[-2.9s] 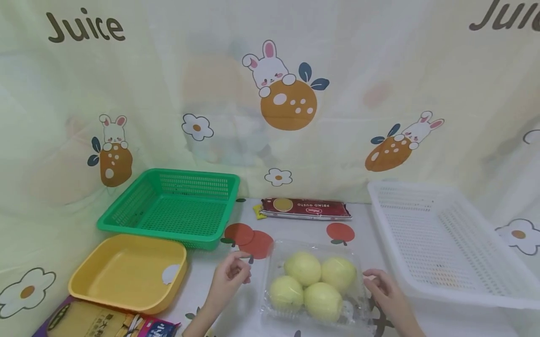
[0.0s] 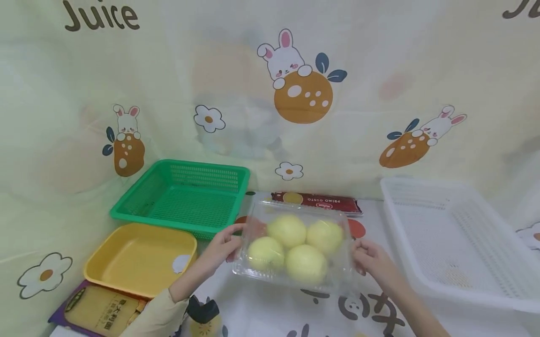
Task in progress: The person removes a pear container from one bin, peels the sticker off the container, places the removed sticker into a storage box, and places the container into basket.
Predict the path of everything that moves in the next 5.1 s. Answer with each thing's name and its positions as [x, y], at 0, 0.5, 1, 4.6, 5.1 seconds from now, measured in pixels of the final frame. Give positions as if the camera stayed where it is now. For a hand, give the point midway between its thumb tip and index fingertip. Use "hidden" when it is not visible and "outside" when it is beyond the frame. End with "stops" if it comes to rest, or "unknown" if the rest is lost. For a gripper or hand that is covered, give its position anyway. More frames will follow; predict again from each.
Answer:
clear plastic container of pears: [295, 246] [272, 221] [247, 210] [190, 204] [191, 205]
left hand: [256, 231] [237, 205] [213, 197] [165, 203] [168, 204]
right hand: [358, 252] [332, 226] [303, 213] [237, 208] [237, 210]

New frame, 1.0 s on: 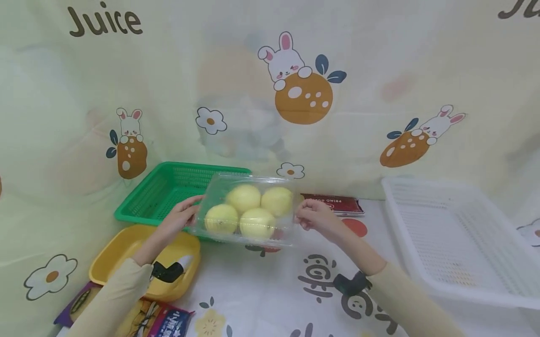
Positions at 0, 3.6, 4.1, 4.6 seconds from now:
clear plastic container of pears: [249, 210] [192, 205] stops
left hand: [215, 197] [168, 204] [171, 206] [170, 201]
right hand: [305, 213] [239, 208] [240, 210] [235, 207]

